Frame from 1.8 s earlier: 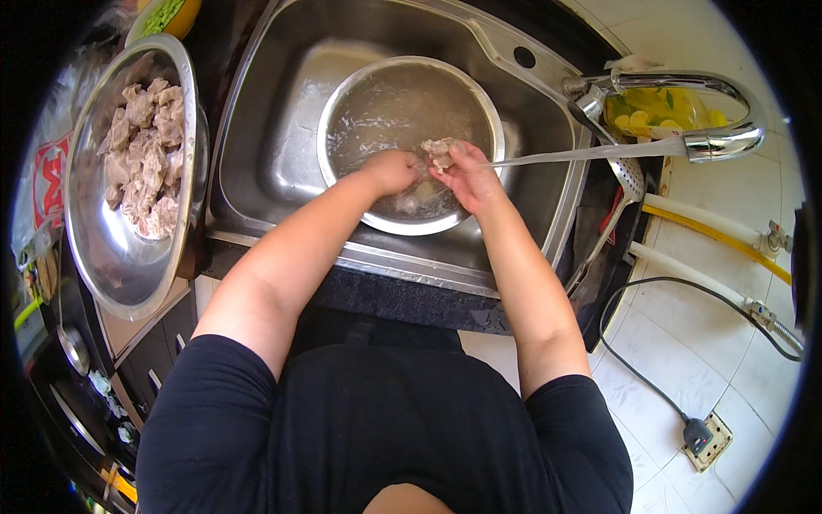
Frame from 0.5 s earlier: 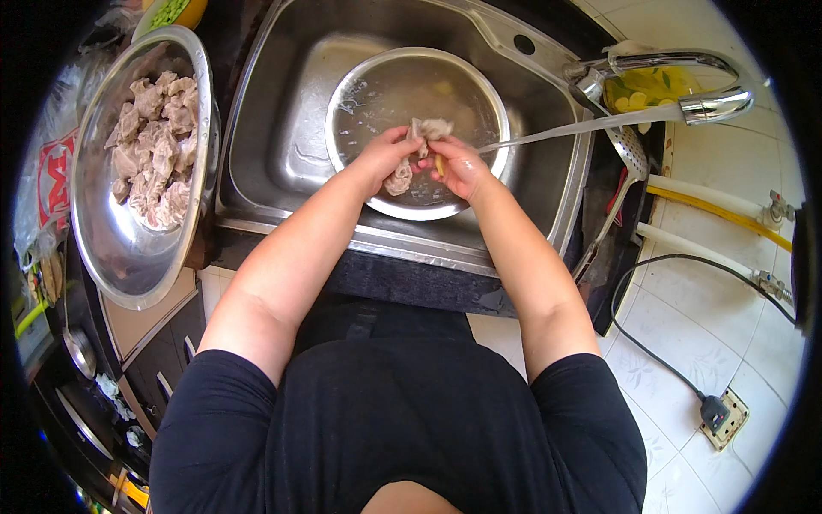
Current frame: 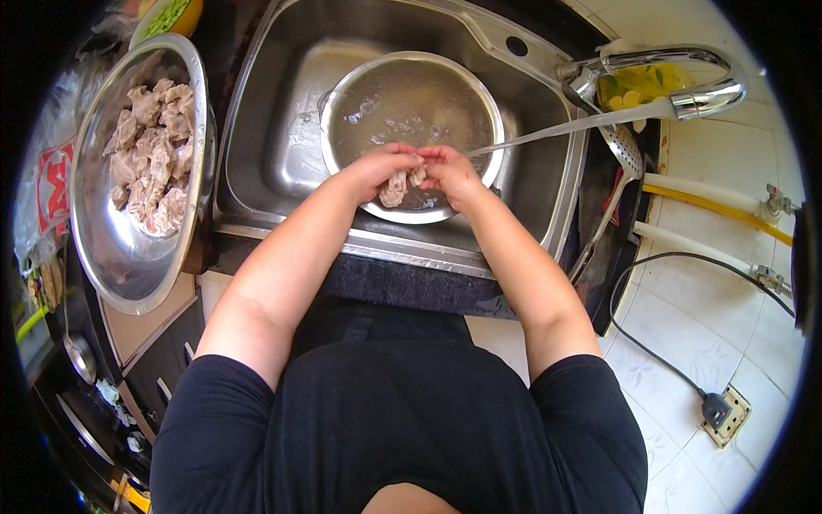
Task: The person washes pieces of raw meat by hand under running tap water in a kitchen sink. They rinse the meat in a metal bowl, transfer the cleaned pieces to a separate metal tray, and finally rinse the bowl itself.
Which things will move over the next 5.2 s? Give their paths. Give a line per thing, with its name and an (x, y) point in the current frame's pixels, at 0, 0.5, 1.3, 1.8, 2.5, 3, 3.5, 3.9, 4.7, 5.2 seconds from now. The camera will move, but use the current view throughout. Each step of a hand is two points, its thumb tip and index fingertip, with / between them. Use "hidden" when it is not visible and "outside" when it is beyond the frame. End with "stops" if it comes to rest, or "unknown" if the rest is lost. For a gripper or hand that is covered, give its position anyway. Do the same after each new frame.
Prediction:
handful of pale meat pieces: (399, 184) (376, 166) (342, 175) (342, 173) (344, 172) (344, 174) (340, 172) (336, 169) (193, 121) (153, 243)
yellow ginger slices: hidden hidden (442, 136) (435, 145) (426, 157) (203, 64) (137, 191) stops
handful of pale meat pieces: hidden hidden hidden hidden hidden hidden hidden hidden (449, 143) (414, 139)
left hand: (418, 158)/(418, 152) (375, 136)/(375, 116) (335, 150)/(339, 130) (337, 150)/(339, 130) (335, 147)/(337, 127) (335, 148)/(334, 128) (320, 137)/(326, 128) (318, 137)/(325, 127) (254, 156)/(230, 98) (256, 151)/(245, 115)
right hand: (422, 167)/(420, 153) (444, 117)/(446, 110) (445, 119)/(428, 117) (393, 190)/(402, 185) (411, 150)/(400, 139) (172, 25)/(178, 27) (385, 120)/(398, 103) (377, 172)/(372, 150) (457, 124)/(446, 130) (425, 126)/(413, 141)

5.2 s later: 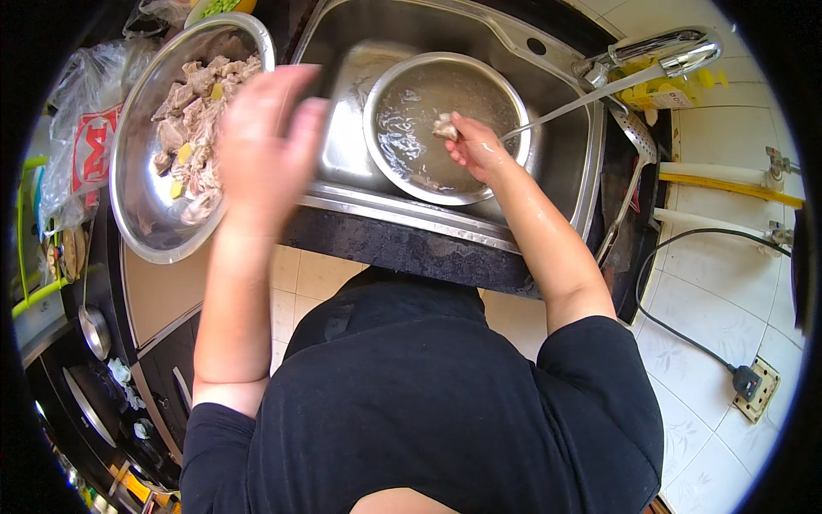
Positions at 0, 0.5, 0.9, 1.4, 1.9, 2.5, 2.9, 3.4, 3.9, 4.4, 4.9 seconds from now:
handful of pale meat pieces: (446, 127) (393, 144) (394, 171) (401, 166) (400, 171) (407, 170) (393, 159) (381, 156) (382, 155) (385, 153) (396, 160)
left hand: (317, 103)/(311, 70) (387, 128)/(406, 136) (398, 143)/(402, 141) (397, 130)/(410, 138) (406, 144)/(418, 134) (409, 131)/(422, 137) (386, 126)/(400, 133) (372, 126)/(387, 131) (373, 125)/(394, 131) (376, 124)/(392, 130) (388, 126)/(404, 132)
right hand: (455, 115)/(444, 129) (469, 138)/(468, 134) (469, 139)/(464, 136) (419, 136)/(412, 138) (424, 133)/(425, 138) (466, 126)/(455, 131) (452, 102)/(458, 98) (429, 125)/(424, 102) (427, 146)/(424, 123) (470, 118)/(461, 109) (515, 113)/(497, 115)

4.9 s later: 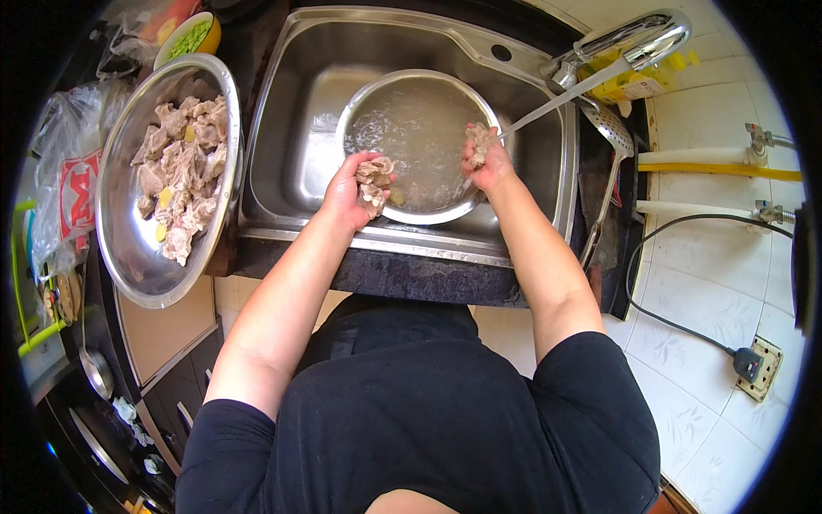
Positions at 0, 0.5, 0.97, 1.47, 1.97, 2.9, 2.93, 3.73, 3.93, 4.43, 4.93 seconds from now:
handful of pale meat pieces: (375, 182) (390, 187) (375, 170) (368, 166) (361, 163) (386, 165) (386, 163) (176, 176) stops
handful of pale meat pieces: hidden hidden hidden hidden hidden hidden hidden hidden hidden (394, 196) (423, 182)
left hand: (363, 151)/(380, 155) (384, 155)/(403, 160) (358, 143)/(384, 144) (343, 138)/(379, 136) (334, 139)/(366, 134) (355, 144)/(375, 138) (350, 143)/(370, 134) (240, 178)/(237, 157) (353, 177)/(357, 161) (391, 171)/(391, 162) (421, 160)/(432, 172)
right hand: (489, 125)/(471, 128) (384, 150)/(384, 130) (458, 126)/(449, 143) (417, 146)/(414, 141) (421, 183)/(415, 179) (444, 133)/(444, 141) (438, 128)/(438, 137) (382, 108)/(391, 112) (411, 160)/(418, 150) (406, 206)/(397, 192) (432, 156)/(425, 163)

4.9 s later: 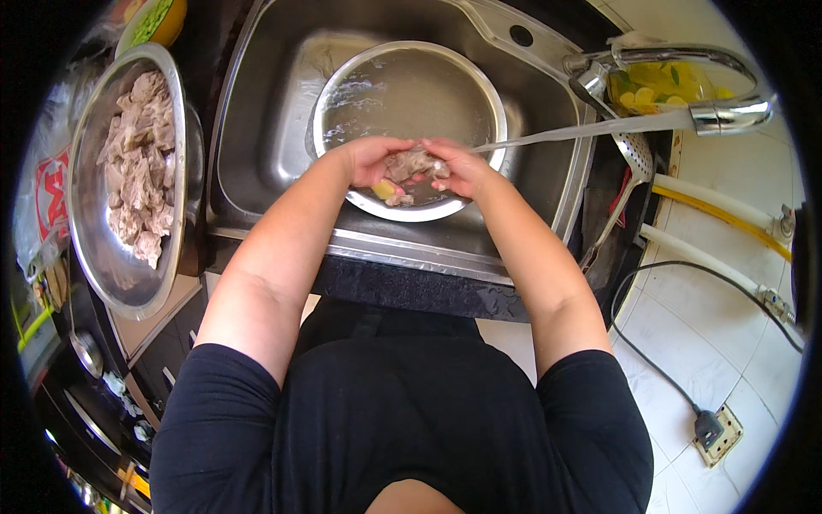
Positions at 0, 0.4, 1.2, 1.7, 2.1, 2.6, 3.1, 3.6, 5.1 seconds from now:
handful of pale meat pieces: (411, 170) (433, 161) (429, 173) (331, 148) (328, 143) (364, 163) (367, 178) (102, 176) (142, 184)
left hand: (412, 144)/(424, 158) (432, 141)/(437, 133) (448, 121)/(457, 152) (309, 113)/(342, 121) (297, 118)/(327, 119) (350, 123)/(380, 129) (369, 141)/(392, 136) (60, 188)/(72, 154) (316, 149)/(322, 134)
right hand: (425, 142)/(416, 147) (453, 136)/(448, 133) (454, 110)/(448, 127) (433, 138)/(436, 136) (394, 184)/(394, 180) (410, 140)/(401, 135) (398, 154)/(386, 113) (445, 124)/(453, 123) (383, 133)/(382, 128)

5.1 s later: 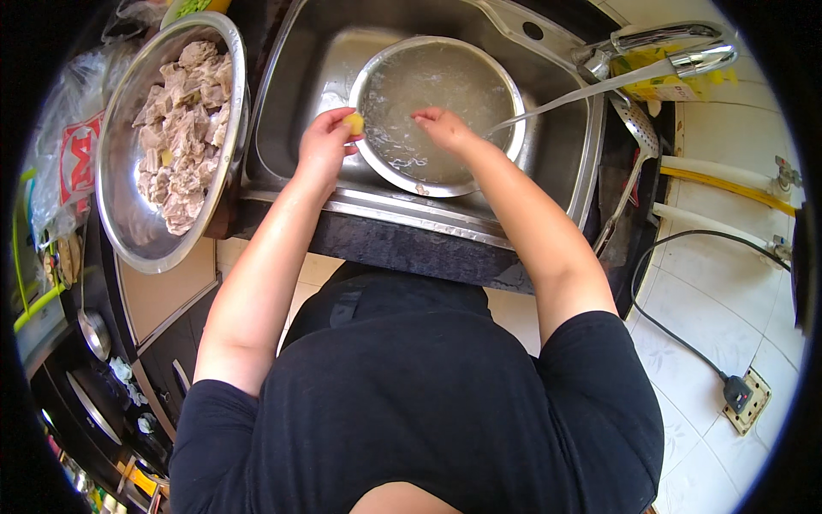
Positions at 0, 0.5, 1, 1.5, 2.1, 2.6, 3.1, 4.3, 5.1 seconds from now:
round steel bowl: (438, 116) (438, 116) (438, 116) (438, 116) (438, 116) (438, 116) (438, 116) (436, 115) (419, 99)
yellow ginger slice: (353, 123) (338, 158) (342, 156) (342, 158) (347, 162) (347, 165) (349, 165) hidden hidden
left hand: (351, 124)/(357, 112) (330, 160)/(337, 147) (333, 158)/(342, 145) (333, 160)/(343, 148) (339, 163)/(347, 152) (338, 165)/(347, 155) (341, 165)/(348, 157) (344, 150)/(344, 142) (339, 149)/(338, 142)
right hand: (411, 118)/(409, 116) (402, 162)/(401, 162) (425, 187)/(431, 177) (442, 152)/(438, 149) (396, 140)/(383, 139) (374, 110)/(372, 107) (416, 87)/(394, 82) (491, 153)/(495, 159) (481, 93)/(490, 102)

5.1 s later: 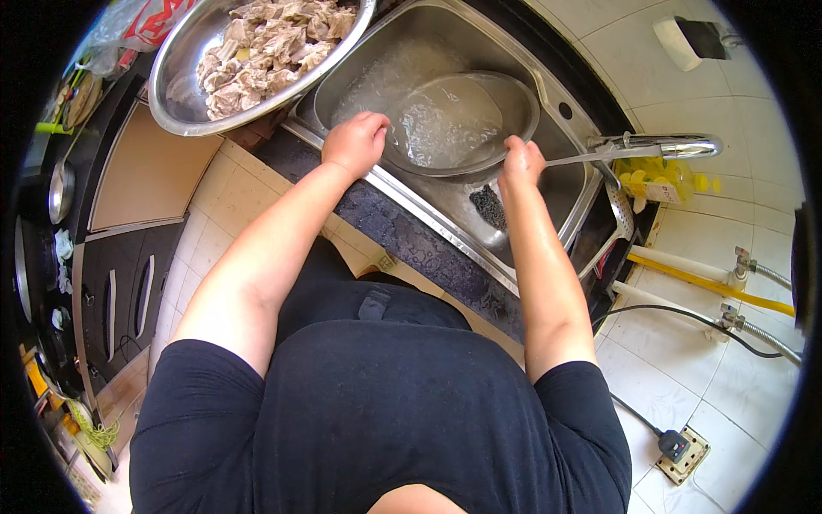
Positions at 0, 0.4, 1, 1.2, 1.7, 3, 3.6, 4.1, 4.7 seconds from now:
round steel bowl: (462, 123) (479, 124) (512, 132) (492, 162) (543, 237) (537, 250) (535, 246) (559, 274) (531, 213)
yellow ginger slice: hidden hidden hidden hidden hidden hidden (444, 119) (506, 159) hidden
dark steel wool scrubber: (488, 207) (488, 207) (488, 207) (488, 207) (488, 207) (488, 207) (458, 127) (461, 128) (466, 131)
left hand: (383, 130)/(385, 125) (386, 130)/(388, 125) (384, 128)/(388, 124) (381, 126)/(385, 122) (384, 134)/(388, 132) (420, 129)/(422, 128) (445, 112)/(445, 115) (518, 156)/(514, 162) (459, 111)/(439, 113)
right hand: (509, 141)/(513, 150) (530, 138)/(549, 157) (561, 165)/(563, 186) (567, 184)/(567, 190) (617, 293)/(615, 287) (581, 339)/(580, 340) (579, 330)/(579, 329) (592, 344)/(589, 342) (583, 264)/(583, 269)

